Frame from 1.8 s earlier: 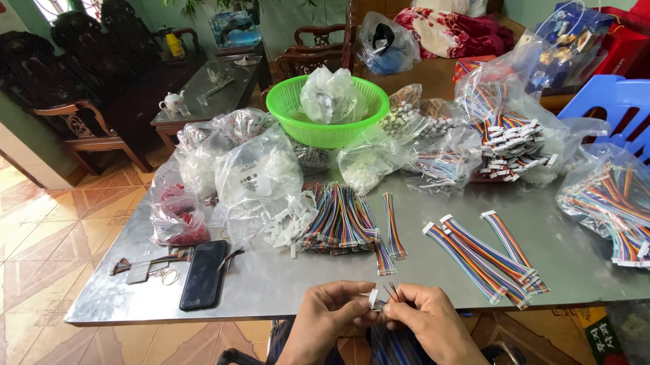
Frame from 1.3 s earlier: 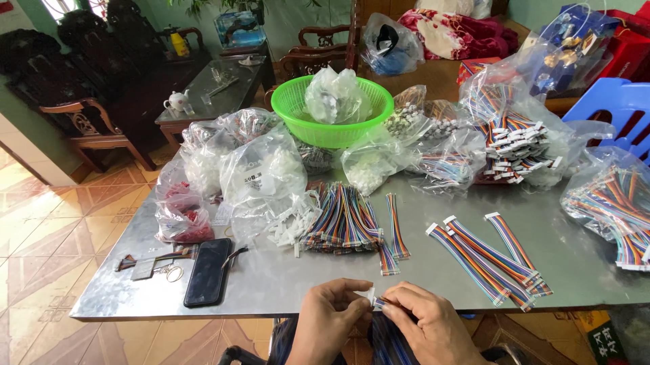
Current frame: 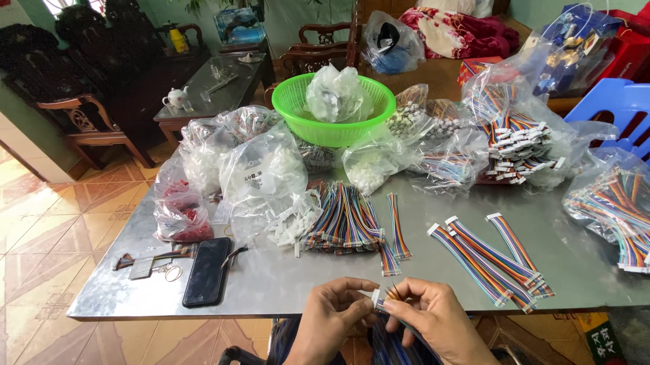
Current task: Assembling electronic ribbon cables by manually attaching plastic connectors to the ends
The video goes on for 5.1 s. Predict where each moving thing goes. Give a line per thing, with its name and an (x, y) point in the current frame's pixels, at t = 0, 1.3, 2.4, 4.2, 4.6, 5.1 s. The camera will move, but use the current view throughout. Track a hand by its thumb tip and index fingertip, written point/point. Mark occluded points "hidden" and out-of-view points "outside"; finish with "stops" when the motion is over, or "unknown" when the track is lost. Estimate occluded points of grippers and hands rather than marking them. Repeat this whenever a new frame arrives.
rainbow ribbon cable: (396, 304) (393, 305) (391, 304) (394, 319) (388, 330) (388, 336)
white plastic connector: (376, 298) (374, 297) (374, 294) (387, 275) (383, 282) (377, 292)
left hand: (375, 300)/(379, 290) (376, 302)/(379, 290) (369, 290)/(370, 307) (402, 358)/(403, 346) (382, 311)/(373, 287) (378, 298)/(379, 305)
right hand: (383, 302)/(384, 310) (383, 308)/(388, 319) (381, 303)/(379, 311) (397, 292)/(399, 301) (379, 313)/(390, 325) (383, 310)/(386, 319)

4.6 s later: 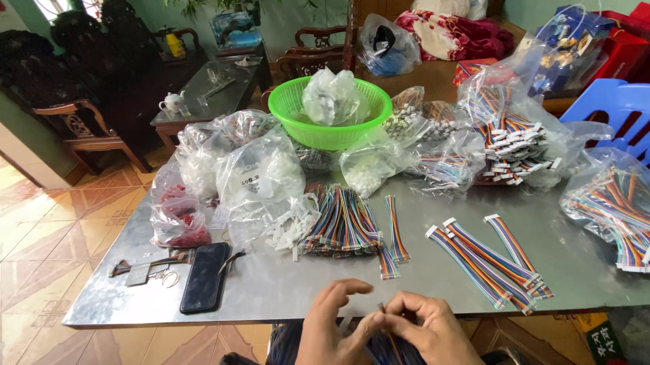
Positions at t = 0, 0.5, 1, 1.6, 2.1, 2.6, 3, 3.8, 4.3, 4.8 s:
rainbow ribbon cable: (386, 335) (386, 341) (393, 339) (396, 339) (403, 342) (402, 337) (397, 331) (391, 324) (376, 313) (424, 291)
white plastic connector: (381, 286) (376, 296) (370, 306) (374, 307) (380, 307) (383, 306) (381, 306) (381, 306) (371, 304) hidden
left hand: (380, 316)/(370, 292) (376, 303)/(377, 309) (368, 306)/(371, 299) (371, 305)/(376, 301) (378, 310)/(379, 304) (383, 311)/(382, 304) (381, 309)/(381, 301) (379, 309)/(379, 300) (369, 307)/(371, 301) (355, 292)/(356, 285)
right hand: (377, 317)/(389, 329) (381, 314)/(384, 324) (392, 305)/(388, 311) (386, 311)/(387, 318) (391, 311)/(397, 322) (397, 311)/(401, 323) (393, 310)/(394, 316) (390, 307)/(389, 318) (379, 321)/(379, 327) (416, 246)/(431, 252)

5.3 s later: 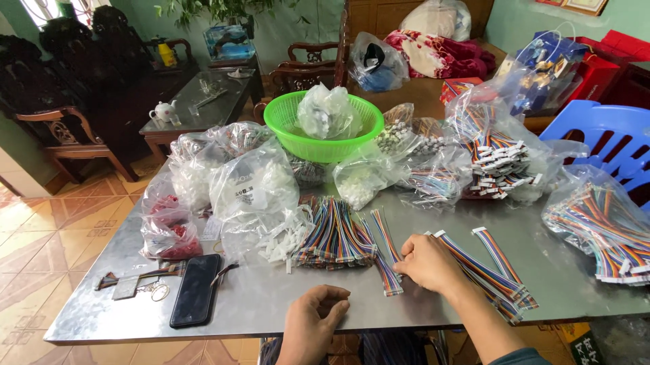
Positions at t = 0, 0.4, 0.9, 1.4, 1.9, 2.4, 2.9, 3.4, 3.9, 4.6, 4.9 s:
rainbow ribbon cable: (387, 237) (401, 230) (389, 273) (393, 289) (387, 307) (395, 330) (393, 354) (388, 355) (386, 357) stops
left hand: (345, 304)/(348, 298) (345, 303)/(348, 297) (383, 320)/(376, 331) (387, 333)/(379, 347) (384, 355)/(375, 361) (383, 362)/(383, 359) (378, 324)/(373, 325) (378, 324)/(366, 326) (378, 323)/(371, 322) (377, 322)/(369, 326) (380, 325)/(376, 328)
right hand: (395, 267)/(404, 263) (404, 260)/(408, 264) (383, 315)/(386, 321) (377, 327)/(371, 323) (369, 332)/(371, 339) (387, 309)/(402, 322) (368, 333)/(381, 347) (370, 334)/(384, 348) (371, 337)/(384, 349) (368, 339)/(377, 350) (372, 343)/(392, 350)

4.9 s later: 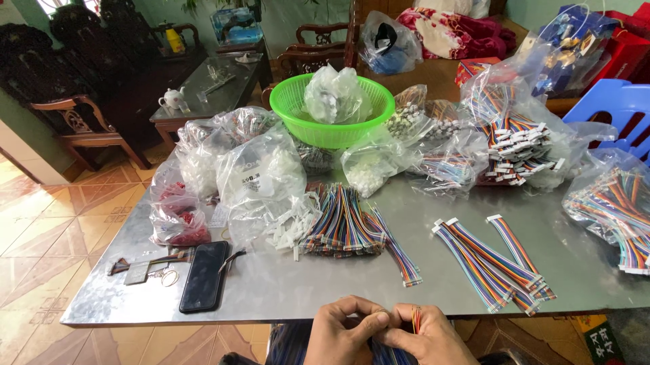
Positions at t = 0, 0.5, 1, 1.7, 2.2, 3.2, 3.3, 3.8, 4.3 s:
rainbow ribbon cable: (388, 349) (387, 338) (409, 324) (405, 309) (399, 311) stops
white plastic connector: hidden hidden hidden (363, 298) (370, 301) (375, 304) stops
left hand: (387, 315)/(383, 318) (371, 299)/(367, 308) (297, 256)/(293, 256) (367, 305)/(363, 297) (366, 298)/(368, 295) (373, 304)/(378, 290) (374, 307)/(380, 291) (368, 312)/(377, 298) (373, 313)/(378, 297)
right hand: (378, 332)/(399, 340) (375, 312)/(374, 320) (386, 309)/(392, 322) (391, 307)/(409, 320) (386, 313)/(393, 323) (387, 311)/(407, 327) (388, 311)/(410, 326) (389, 316)/(390, 319) (388, 311)/(392, 321)

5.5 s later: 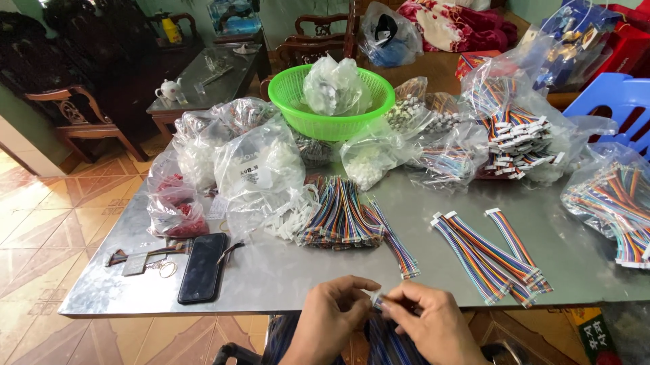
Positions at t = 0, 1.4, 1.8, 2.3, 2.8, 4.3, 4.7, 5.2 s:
rainbow ribbon cable: (392, 306) (391, 304) (386, 315) (377, 276) (395, 312) (414, 341) (398, 338) (397, 332)
white plastic connector: (376, 298) (375, 289) (382, 278) (363, 226) (390, 264) hidden (365, 304) (374, 300)
left hand: (368, 303)/(380, 291) (374, 289)/(373, 304) (376, 290)/(381, 292) (388, 326)/(383, 338) (395, 346)/(384, 338) (368, 335)/(367, 334) (362, 305)/(364, 296) (371, 297)/(374, 294)
right hand: (383, 305)/(380, 309) (380, 304)/(382, 315) (385, 293)/(380, 295) (380, 315)/(380, 318) (398, 285)/(400, 290) (408, 285)/(406, 293) (397, 297)/(393, 301) (389, 306)/(390, 314)

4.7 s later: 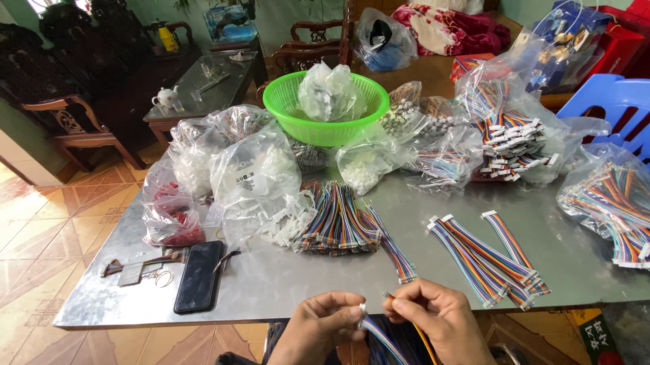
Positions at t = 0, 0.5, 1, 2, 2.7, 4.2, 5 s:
rainbow ribbon cable: (396, 345) (395, 339) (398, 338) (394, 326) (393, 332) (477, 230) (477, 230)
white plastic connector: (363, 310) (372, 306) (378, 305) (378, 304) (382, 306) (470, 197) (470, 197)
left hand: (359, 311)/(362, 302) (369, 303)/(372, 300) (375, 308)/(376, 303) (378, 310)/(375, 298) (377, 308)/(375, 302) (349, 295)/(352, 291) (387, 310)/(362, 282)
right hand: (395, 302)/(391, 306) (386, 312)/(387, 320) (390, 311)/(395, 322) (390, 307)/(393, 319) (386, 306)/(392, 319) (403, 260)/(408, 253) (373, 266)/(381, 273)

